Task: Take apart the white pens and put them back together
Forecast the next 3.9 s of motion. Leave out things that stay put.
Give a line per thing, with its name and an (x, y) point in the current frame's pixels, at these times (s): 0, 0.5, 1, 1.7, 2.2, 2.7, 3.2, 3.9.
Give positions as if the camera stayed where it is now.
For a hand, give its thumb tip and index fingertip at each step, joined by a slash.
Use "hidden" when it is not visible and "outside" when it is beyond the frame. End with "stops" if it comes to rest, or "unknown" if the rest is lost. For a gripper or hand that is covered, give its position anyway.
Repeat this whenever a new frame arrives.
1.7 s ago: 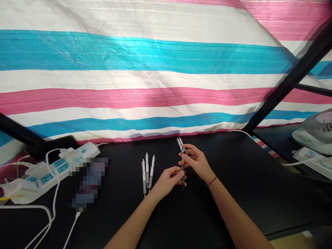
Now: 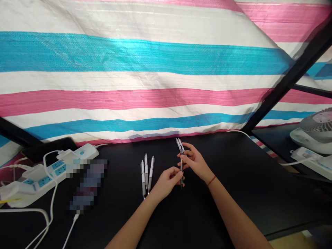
dark gray pen: (182, 171) (168, 151) (187, 142) (186, 147) stops
white pen with gray grip: (151, 174) (151, 174) (151, 174) (151, 174) (151, 174) (150, 188) (160, 196) (161, 158)
left hand: (185, 172)/(184, 176) (171, 162)/(171, 157) (160, 157)/(172, 154) (163, 157)/(165, 152) (151, 158)/(154, 154) stops
right hand: (183, 155)/(182, 145) (175, 166)/(174, 171) (191, 151)/(192, 157) (190, 154)/(191, 158) (170, 169)/(166, 165) (161, 182)/(150, 174) (163, 183)/(161, 182) (170, 162)/(169, 168)

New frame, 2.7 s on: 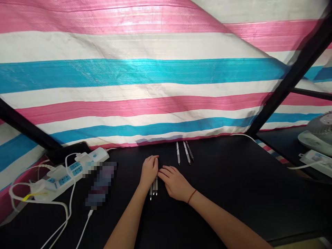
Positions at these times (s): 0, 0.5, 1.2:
white pen with gray grip: (157, 180) (164, 185) (165, 153)
right hand: (166, 183)/(156, 175) (168, 183)/(166, 182) (174, 163)/(174, 169)

